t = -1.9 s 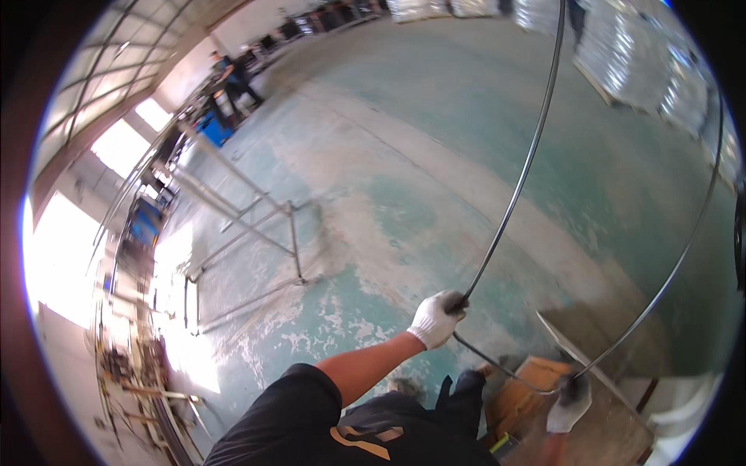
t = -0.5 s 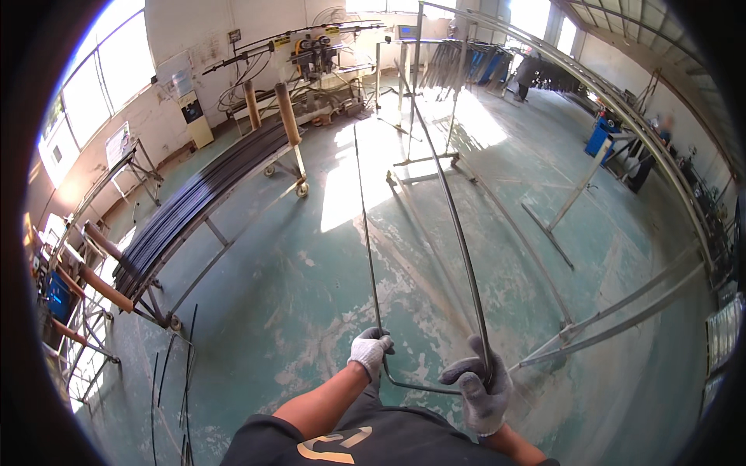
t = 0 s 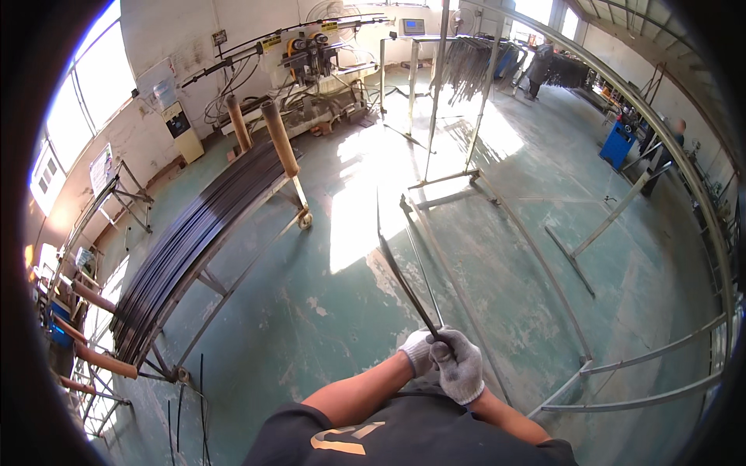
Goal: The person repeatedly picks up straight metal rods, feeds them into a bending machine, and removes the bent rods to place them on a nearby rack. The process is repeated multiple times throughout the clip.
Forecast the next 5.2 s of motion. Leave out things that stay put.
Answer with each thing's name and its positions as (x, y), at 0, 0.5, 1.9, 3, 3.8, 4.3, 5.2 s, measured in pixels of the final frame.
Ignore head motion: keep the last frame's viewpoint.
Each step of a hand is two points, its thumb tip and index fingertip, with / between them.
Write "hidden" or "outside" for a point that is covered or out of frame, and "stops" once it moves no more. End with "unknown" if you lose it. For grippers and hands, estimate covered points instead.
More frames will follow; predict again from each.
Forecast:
U-shaped bent metal rod: (422, 315) (412, 133) (414, 38) (398, 67) (423, 44) (440, 34) (436, 40)
left hand: (447, 339)/(450, 336) (354, 233)/(355, 236) (355, 107)/(355, 108) (383, 62)/(384, 62) (412, 39)/(408, 37) (426, 33)/(426, 32) (421, 36)/(420, 35)
right hand: (434, 344)/(434, 336) (428, 159)/(425, 165) (418, 44)/(420, 47) (410, 68)/(409, 72) (416, 37)/(415, 40) (447, 26)/(447, 27) (447, 34)/(446, 35)

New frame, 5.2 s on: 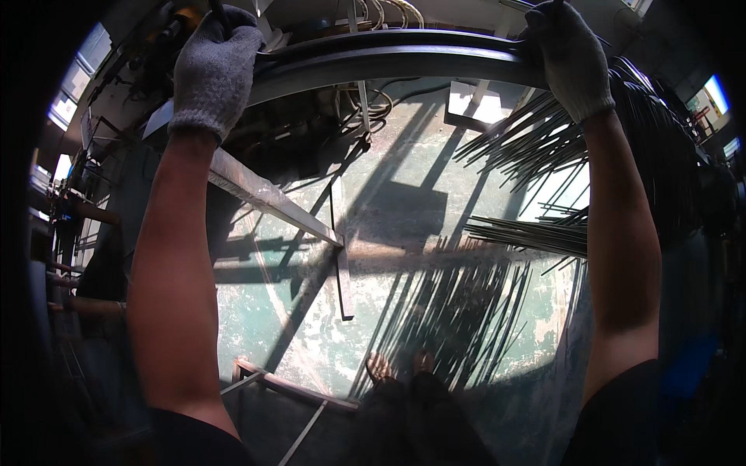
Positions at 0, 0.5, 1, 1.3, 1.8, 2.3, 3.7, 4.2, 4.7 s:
U-shaped bent metal rod: (390, 38) (390, 30) (381, 23) (390, 24) (387, 24) (360, 141) hidden (564, 158) (586, 153)
left hand: (251, 28)/(252, 22) (234, 18)/(232, 16) (233, 17)/(234, 19) (234, 14)/(232, 12) (237, 19)/(231, 18) (199, 119)/(198, 112) unknown
right hand: (531, 13)/(531, 18) (523, 17)/(532, 20) (535, 14)/(532, 13) (538, 18)/(535, 15) (532, 13)/(532, 8) (534, 99)/(537, 84) (534, 303)/(527, 306) (642, 64)/(641, 61) (623, 72)/(619, 75)

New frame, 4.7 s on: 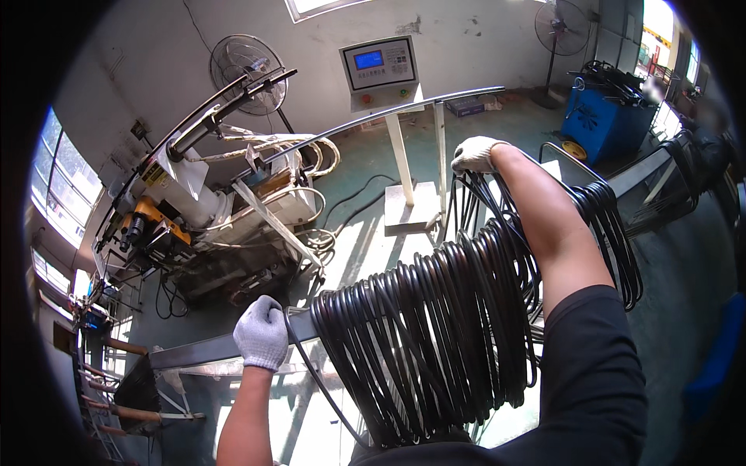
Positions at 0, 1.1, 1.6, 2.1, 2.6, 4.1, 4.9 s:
bunch of bent black rods: (437, 326) (462, 302) (463, 304) (452, 321) (449, 340) (651, 151) (375, 402)
left hand: (272, 310)/(275, 312) (267, 321)/(269, 322) (266, 316)/(269, 318) (283, 313)/(283, 314) (286, 320)/(288, 314) (284, 311)/(287, 303) (283, 430)/(284, 425)
right hand: (458, 172)/(462, 172) (599, 201)/(608, 200) (605, 186)/(610, 188) (546, 307)/(575, 282) (351, 325)/(371, 291) (613, 165)/(618, 153) (486, 198)/(498, 209)

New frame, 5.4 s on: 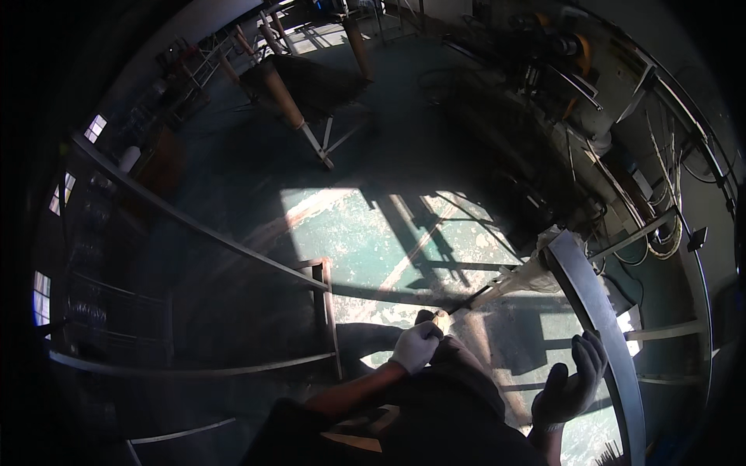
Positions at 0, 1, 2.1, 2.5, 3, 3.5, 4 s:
left hand: (433, 340)/(438, 339) (271, 73)/(272, 72) (270, 64)/(269, 62) (269, 63)/(269, 62) (269, 64)/(269, 63) (271, 62)/(271, 59) (322, 76)/(324, 79)
right hand: (559, 363)/(579, 346) (372, 131)/(381, 124) (343, 97)/(353, 94) (346, 95)/(353, 95) (345, 96)/(352, 97) (339, 83)/(342, 87) (388, 110)/(395, 113)

